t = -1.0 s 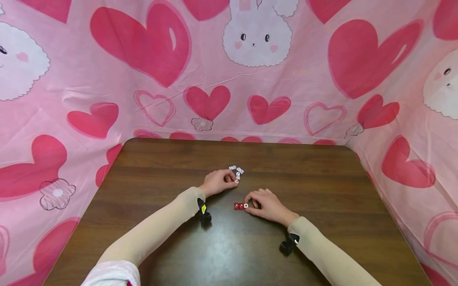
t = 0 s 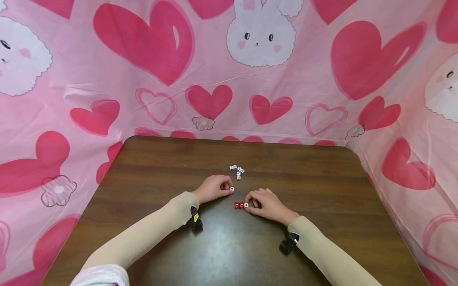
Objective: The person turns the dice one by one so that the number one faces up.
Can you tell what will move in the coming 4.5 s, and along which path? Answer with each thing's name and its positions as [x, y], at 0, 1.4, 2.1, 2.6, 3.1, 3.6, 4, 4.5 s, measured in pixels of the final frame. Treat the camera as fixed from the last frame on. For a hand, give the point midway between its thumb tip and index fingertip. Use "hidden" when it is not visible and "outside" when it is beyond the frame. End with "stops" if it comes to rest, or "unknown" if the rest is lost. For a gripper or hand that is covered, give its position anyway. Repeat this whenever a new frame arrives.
small white die: [232, 188] [232, 203] stops
left hand: [232, 192] [232, 208] stops
right hand: [246, 209] [246, 209] [245, 208] [246, 183] [243, 171] stops

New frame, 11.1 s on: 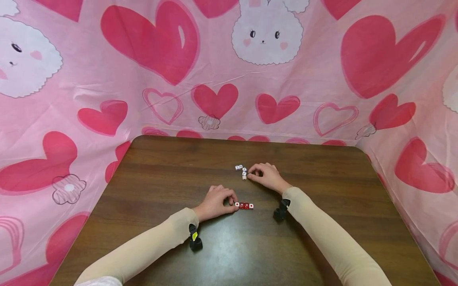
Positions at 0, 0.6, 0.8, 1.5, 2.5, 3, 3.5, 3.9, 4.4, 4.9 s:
small white die: [250, 175] [251, 174] [251, 175] [254, 184] [258, 199] [257, 205] stops
left hand: [237, 208] [237, 208] [237, 208] [237, 208] [237, 209] [238, 208] [238, 209] [239, 208] [237, 191] [245, 179]
right hand: [249, 177] [250, 176] [251, 177] [255, 187] [258, 203] [258, 209] stops

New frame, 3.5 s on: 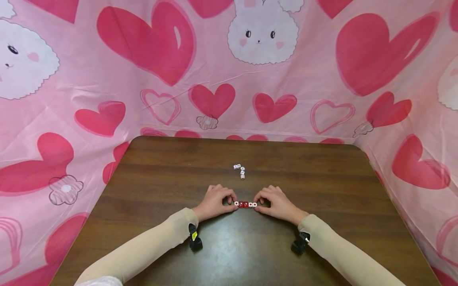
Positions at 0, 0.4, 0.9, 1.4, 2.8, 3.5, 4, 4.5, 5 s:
small white die: [243, 176] [243, 176] [243, 176] [243, 176] [241, 179] [240, 180] [237, 183] [231, 192] [230, 201]
left hand: [236, 207] [237, 207] [235, 190] [243, 178] [242, 182] [241, 183] [238, 187] [232, 196] [230, 206]

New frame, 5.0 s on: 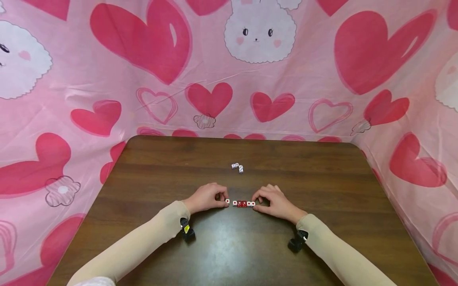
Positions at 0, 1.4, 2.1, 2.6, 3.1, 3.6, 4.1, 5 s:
right hand: [253, 207] [253, 200] [248, 173] [241, 166] [241, 169] [240, 169] [242, 170] [244, 172]

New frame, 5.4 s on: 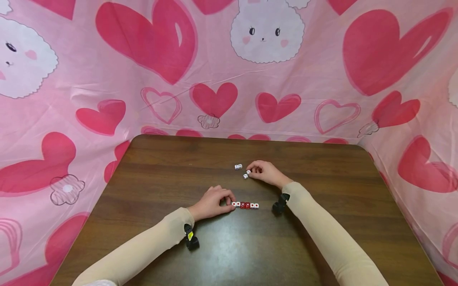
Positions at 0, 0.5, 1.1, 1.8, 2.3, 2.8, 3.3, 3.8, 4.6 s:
small white die: [248, 172] [247, 172] [250, 174] [255, 182] [258, 189] [261, 197] [263, 205] stops
right hand: [248, 174] [248, 174] [250, 177] [255, 186] [258, 192] [261, 201] [263, 210] stops

